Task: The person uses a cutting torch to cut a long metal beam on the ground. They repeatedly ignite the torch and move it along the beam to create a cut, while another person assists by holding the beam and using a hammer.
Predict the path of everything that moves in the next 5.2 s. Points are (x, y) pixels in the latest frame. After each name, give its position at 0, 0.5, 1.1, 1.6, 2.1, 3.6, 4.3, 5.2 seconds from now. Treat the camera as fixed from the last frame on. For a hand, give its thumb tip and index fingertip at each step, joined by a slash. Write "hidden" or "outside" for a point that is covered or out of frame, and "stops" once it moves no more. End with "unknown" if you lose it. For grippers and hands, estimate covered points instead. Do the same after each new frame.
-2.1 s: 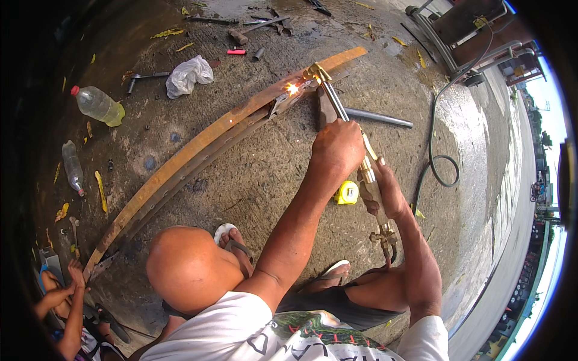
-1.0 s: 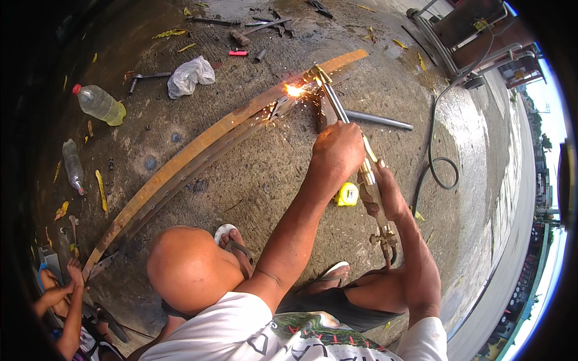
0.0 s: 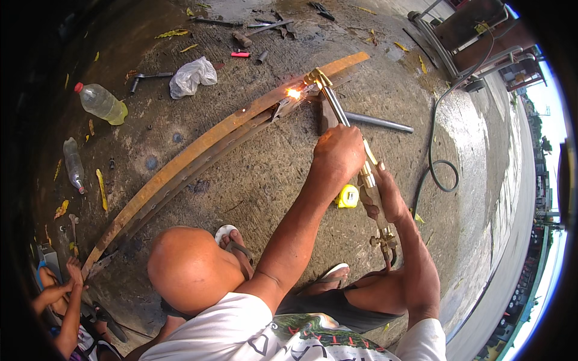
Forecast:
brass cutting torch: (362, 161) (362, 161) (362, 161) (362, 160) (362, 161) (369, 161) (463, 148) (421, 202)
left hand: (351, 152)/(346, 152) (351, 152)/(346, 151) (352, 152)/(346, 151) (352, 151)/(347, 152) (352, 152)/(347, 151) (362, 152)/(356, 151) (439, 176)/(426, 169) (494, 350)/(479, 349)
right hand: (382, 161)/(360, 185) (382, 161)/(360, 185) (382, 161)/(360, 185) (382, 161)/(361, 185) (382, 161)/(360, 185) (395, 162)/(368, 184) (477, 180)/(445, 165) (432, 232)/(398, 233)

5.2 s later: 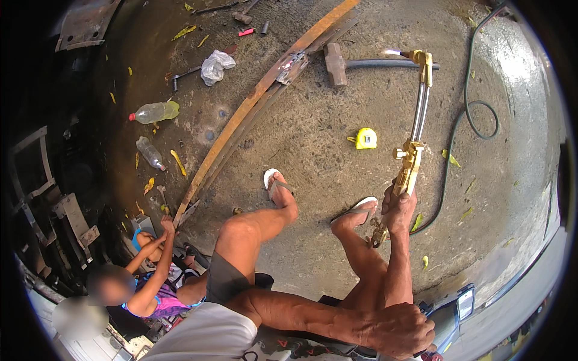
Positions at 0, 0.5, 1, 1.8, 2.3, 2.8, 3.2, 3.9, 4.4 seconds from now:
brass cutting torch: (412, 158) (431, 183) (397, 244) (240, 238) (170, 241) (165, 237) (187, 243) (204, 245) (211, 244)
left hand: (424, 350)/(416, 335) (314, 317)/(309, 311) (281, 313)/(278, 312) (268, 315)/(270, 316) (241, 310)/(245, 314) (224, 307)/(225, 309) (202, 285)/(206, 291) (207, 256)/(214, 252) (211, 252)/(218, 249)
right hand: (407, 192)/(392, 183) (429, 222)/(419, 216) (388, 277)/(390, 269) (244, 271)/(266, 262) (173, 266)/(192, 257) (170, 259)/(182, 253) (187, 260)/(199, 260) (196, 261)/(212, 266) (210, 254)/(220, 260)

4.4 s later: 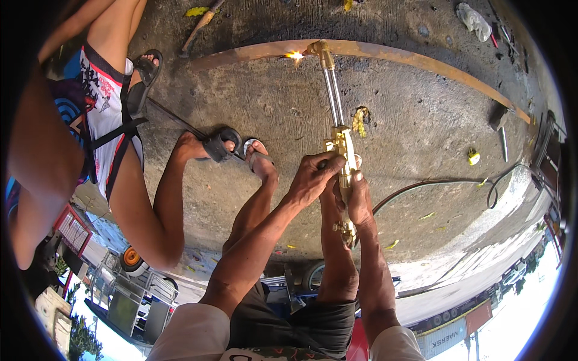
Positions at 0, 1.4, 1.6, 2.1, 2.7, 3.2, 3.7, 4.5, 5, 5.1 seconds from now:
right hand: (361, 169)/(335, 179) (358, 159)/(337, 184) (357, 159)/(337, 184) (358, 158)/(338, 180) stops

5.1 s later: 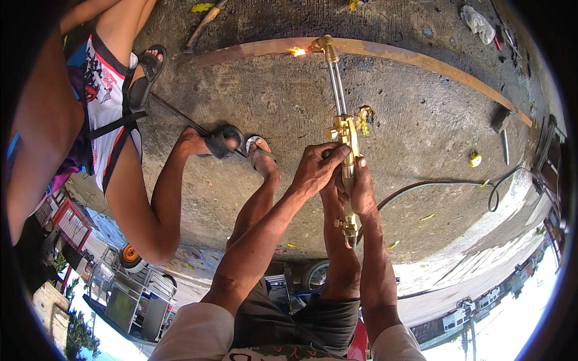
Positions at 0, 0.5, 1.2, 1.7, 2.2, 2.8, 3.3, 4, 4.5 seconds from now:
brass cutting torch: (345, 135) (345, 135) (345, 136) (344, 136) (347, 135) (346, 135) (346, 135) (371, 140) (371, 140)
left hand: (347, 149)/(348, 153) (347, 150)/(348, 154) (347, 150)/(348, 153) (346, 149)/(348, 153) (348, 149)/(349, 153) (349, 148)/(349, 152) (348, 147)/(348, 152) (369, 158)/(369, 159) (370, 158)/(369, 157)
right hand: (366, 155)/(341, 181) (366, 157)/(340, 178) (366, 156)/(341, 179) (365, 155)/(341, 180) (368, 155)/(343, 178) (364, 155)/(344, 177) (364, 154)/(344, 176) (385, 166)/(358, 182) (389, 163)/(360, 176)

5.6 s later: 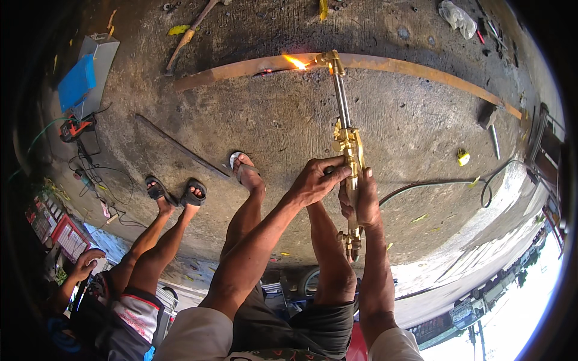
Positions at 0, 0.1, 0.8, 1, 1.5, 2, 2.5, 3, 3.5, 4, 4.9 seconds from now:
brass cutting torch: (350, 150) (350, 148) (352, 146) (353, 146) (352, 145) (352, 145) (352, 147) (353, 146) (352, 146) (351, 147) (441, 210)
left hand: (349, 169)/(354, 165) (350, 168)/(356, 163) (353, 166)/(358, 158) (353, 167)/(357, 159) (353, 166)/(358, 159) (353, 167)/(357, 159) (354, 168)/(357, 160) (353, 169)/(355, 161) (353, 168)/(356, 162) (352, 170)/(356, 161) (298, 254)/(287, 252)
right hand: (372, 167)/(343, 185) (373, 167)/(344, 184) (377, 163)/(348, 180) (377, 163)/(348, 180) (376, 163)/(348, 180) (376, 163)/(348, 180) (376, 164)/(348, 181) (377, 164)/(349, 181) (377, 164)/(347, 181) (378, 164)/(348, 180) (439, 247)/(412, 233)

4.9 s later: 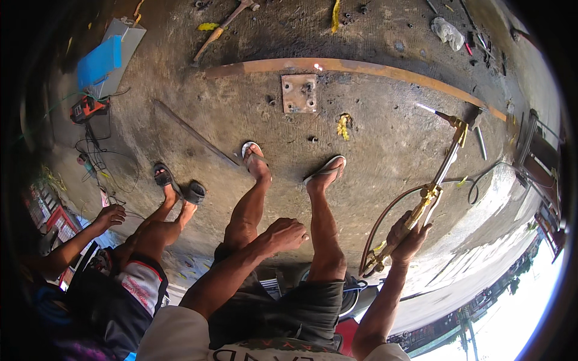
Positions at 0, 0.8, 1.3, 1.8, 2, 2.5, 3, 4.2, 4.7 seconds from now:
brass cutting torch: (431, 192) (448, 179) (441, 190) (442, 197) (444, 199) (439, 199) (433, 199) (435, 218) (431, 216)
left hand: (304, 236)/(293, 235) (322, 228)/(310, 226) (328, 247)/(318, 246) (335, 250)/(327, 249) (348, 252)/(340, 251) (340, 260)/(331, 260) (340, 257)/(331, 258) (313, 250)/(304, 251) (313, 252)/(304, 251)
right hand: (432, 225)/(406, 213) (440, 199)/(425, 189) (433, 202)/(418, 193) (432, 209)/(419, 202) (433, 211)/(421, 204) (430, 209)/(418, 204) (423, 209)/(412, 204) (422, 227)/(410, 223) (418, 226)/(407, 223)

